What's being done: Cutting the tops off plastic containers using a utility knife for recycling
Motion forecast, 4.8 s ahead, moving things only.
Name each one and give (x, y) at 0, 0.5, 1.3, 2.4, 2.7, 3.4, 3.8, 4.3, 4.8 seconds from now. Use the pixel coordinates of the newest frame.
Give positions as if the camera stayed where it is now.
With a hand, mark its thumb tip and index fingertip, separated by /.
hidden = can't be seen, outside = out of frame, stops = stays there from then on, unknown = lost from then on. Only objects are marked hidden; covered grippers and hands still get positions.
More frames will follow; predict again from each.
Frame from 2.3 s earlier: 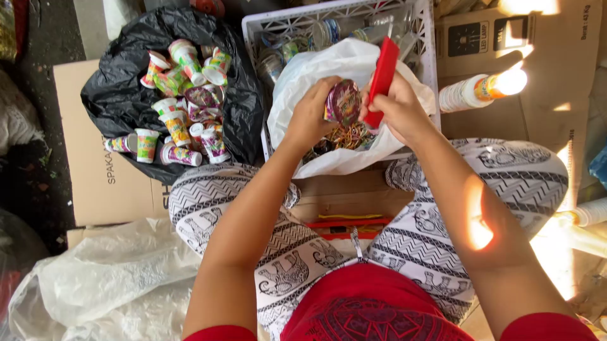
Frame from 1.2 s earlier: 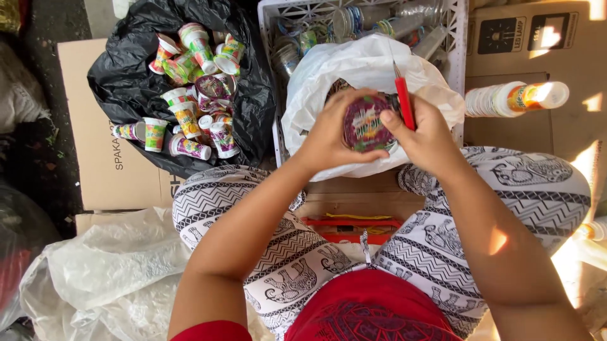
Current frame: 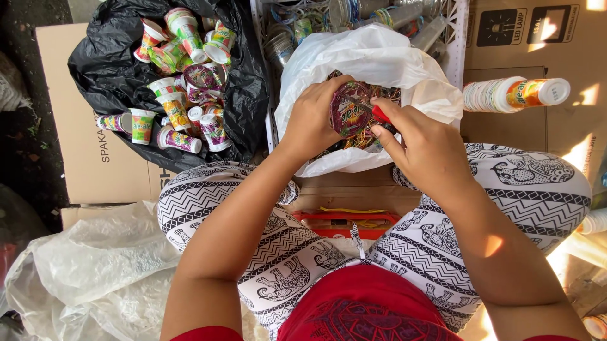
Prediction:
red utility knife: (381, 114) (366, 115) (372, 125) (400, 129) (396, 131) (391, 117) (392, 119) (386, 118) (383, 119)
purple plastic drink cup: (352, 109) (344, 110) (345, 106) (345, 103) (345, 106) (345, 93) (345, 94) (343, 88) (339, 84)
left hand: (360, 121)/(352, 78) (358, 129)/(347, 84) (349, 111)/(347, 79) (354, 108)/(349, 71) (355, 108)/(350, 75) (353, 101)/(347, 66) (362, 105)/(349, 67) (353, 96)/(345, 59) (357, 94)/(339, 54)
right hand: (378, 127)/(373, 102) (364, 130)/(363, 106) (376, 135)/(379, 116) (389, 141)/(391, 115) (388, 140)/(388, 117) (393, 124)/(396, 104) (388, 129)/(393, 110) (380, 128)/(383, 111) (376, 131)/(376, 119)

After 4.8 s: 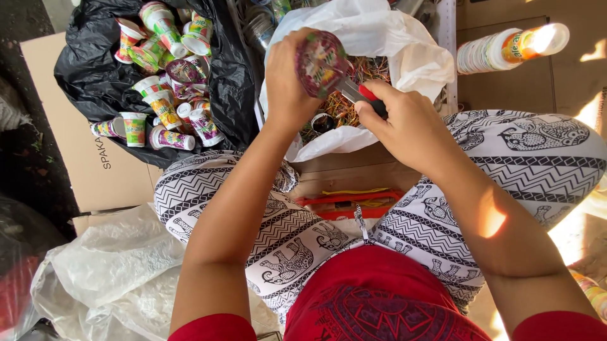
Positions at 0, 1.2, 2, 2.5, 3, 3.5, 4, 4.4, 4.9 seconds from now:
red utility knife: (369, 96) (386, 94) (372, 92) (384, 84) (380, 94) (393, 91) (396, 84) (407, 66) (402, 86)
purple plastic drink cup: (321, 64) (332, 78) (319, 65) (326, 70) (345, 81) (351, 68) (352, 62) (334, 78) (334, 78)
left hand: (342, 74)/(316, 32) (345, 98)/(335, 46) (335, 78)/(317, 32) (341, 75)/(322, 35) (356, 89)/(345, 49) (345, 62)/(343, 30) (340, 71)/(342, 28) (343, 111)/(323, 56) (351, 101)/(328, 47)
right hand: (362, 108)/(362, 96) (379, 101)/(376, 80) (368, 98)/(363, 73) (378, 87)/(373, 68) (355, 111)/(356, 84) (366, 87)/(377, 89) (369, 80)/(379, 84) (388, 74)/(393, 54) (390, 89)/(393, 64)

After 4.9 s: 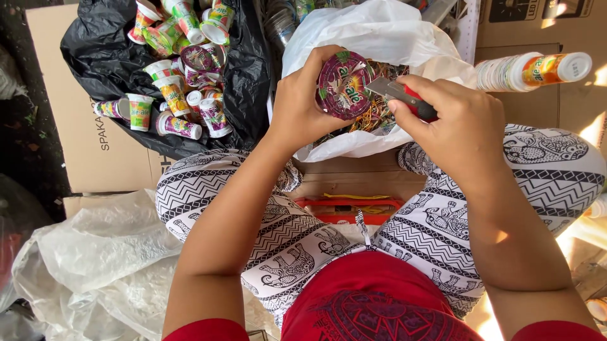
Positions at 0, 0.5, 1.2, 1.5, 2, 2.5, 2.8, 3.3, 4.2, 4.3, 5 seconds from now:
red utility knife: (414, 99) (408, 105) (405, 111) (430, 98) (407, 100) (414, 96) (434, 96) (419, 94) (410, 81) (411, 77) (421, 65)
purple plastic drink cup: (344, 85) (346, 85) (351, 88) (355, 87) (359, 88) (363, 71) (366, 100) (362, 112) (372, 103) (373, 101) (381, 104)
left hand: (360, 110)/(342, 54) (359, 109)/(342, 52) (365, 102)/(348, 53) (365, 99)/(351, 53) (363, 107)/(359, 55) (378, 103)/(357, 38) (354, 93)/(359, 54) (371, 100)/(375, 92) (367, 84)/(364, 81) (367, 80)/(362, 79) (368, 90)/(370, 88)
right hand: (400, 101)/(407, 77) (396, 109)/(400, 88) (392, 112)/(397, 97) (394, 116)/(412, 73) (381, 111)/(387, 105) (386, 93)/(395, 91) (401, 102)/(405, 91) (396, 103)/(391, 93) (384, 78)/(387, 77) (389, 71)/(389, 71) (394, 66)/(394, 64)

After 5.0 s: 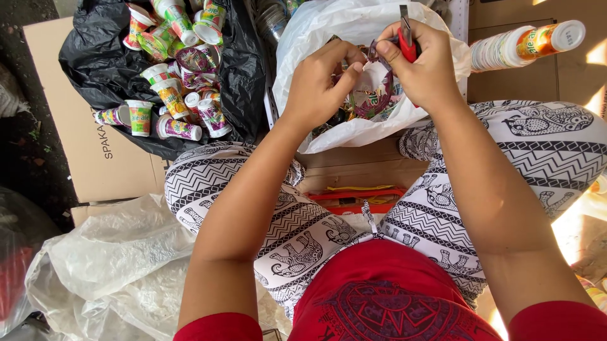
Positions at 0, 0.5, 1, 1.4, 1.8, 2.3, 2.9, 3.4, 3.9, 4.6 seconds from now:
red utility knife: (408, 45) (407, 44) (419, 57) (404, 61) (408, 57) (402, 84) (443, 80) (415, 111) (411, 108) (414, 104)
purple plastic drink cup: (371, 87) (372, 82) (335, 64) (355, 58) (360, 56) (349, 82) (317, 72) (343, 93) (343, 106) (355, 97)
left hand: (357, 72)/(358, 70) (361, 71)/(350, 77) (321, 55)/(312, 61) (339, 59)/(329, 59) (342, 62)/(332, 60) (359, 109)/(358, 36) (350, 94)/(281, 14) (353, 127)/(351, 51) (351, 109)/(354, 67) (361, 97)/(365, 57)
right hand: (381, 48)/(381, 47) (382, 41)/(385, 40) (404, 64)/(400, 60) (372, 68)/(381, 53) (381, 63)/(390, 45) (413, 50)/(371, 54) (474, 39)/(427, 40) (377, 118)/(401, 99) (372, 113)/(400, 99) (385, 109)/(409, 100)

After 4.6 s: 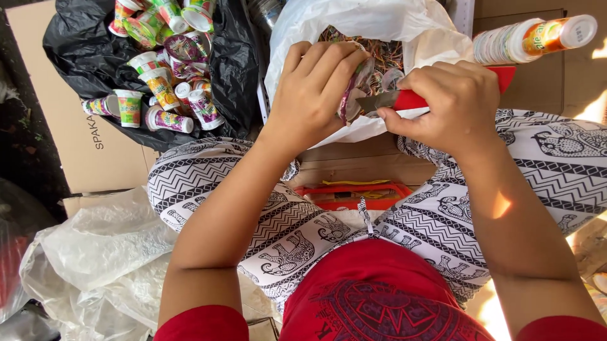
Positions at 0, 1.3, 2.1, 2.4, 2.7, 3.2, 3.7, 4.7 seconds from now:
red utility knife: (415, 99) (414, 90) (409, 96) (408, 91) (405, 87) (402, 90) (402, 94) (384, 83)
purple plastic drink cup: (353, 91) (337, 84) (346, 92) (341, 86) (342, 87) (336, 94) (335, 95) (352, 96)
left hand: (359, 91)/(365, 48) (346, 83)/(348, 40) (350, 86)/(358, 49) (349, 86)/(349, 44) (352, 98)/(350, 51) (343, 124)/(345, 62) (345, 123)/(348, 74) (361, 123)/(356, 93)
right hand: (384, 103)/(410, 94) (379, 91)/(400, 79) (375, 97)/(401, 90) (375, 90)/(402, 82) (371, 86)/(399, 81) (366, 87)/(391, 81) (372, 101)/(393, 90) (367, 94)/(373, 88)

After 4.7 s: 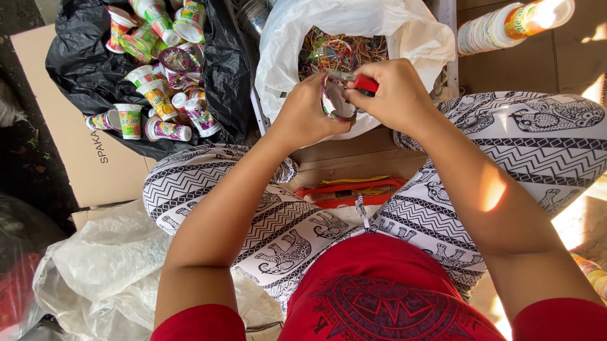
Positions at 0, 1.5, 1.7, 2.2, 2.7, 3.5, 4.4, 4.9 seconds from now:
red utility knife: (366, 83) (403, 109) (397, 91) (376, 80) (397, 98) (412, 48) (419, 43) (385, 60)
purple plastic drink cup: (336, 99) (335, 163) (333, 147) (332, 131) (344, 155) (344, 70) (327, 78) (300, 78)
left hand: (346, 124)/(340, 95) (331, 188)/(332, 178) (326, 172)/(350, 156) (337, 152)/(341, 140) (335, 179)/(350, 170) (345, 86)/(325, 34) (349, 93)/(338, 93) (313, 87)/(306, 82)
right hand: (350, 95)/(356, 89) (389, 142)/(389, 139) (380, 118)/(377, 116) (352, 106)/(359, 102) (377, 136)/(385, 129) (385, 50)/(396, 46) (394, 54)/(395, 45) (374, 76)/(390, 32)

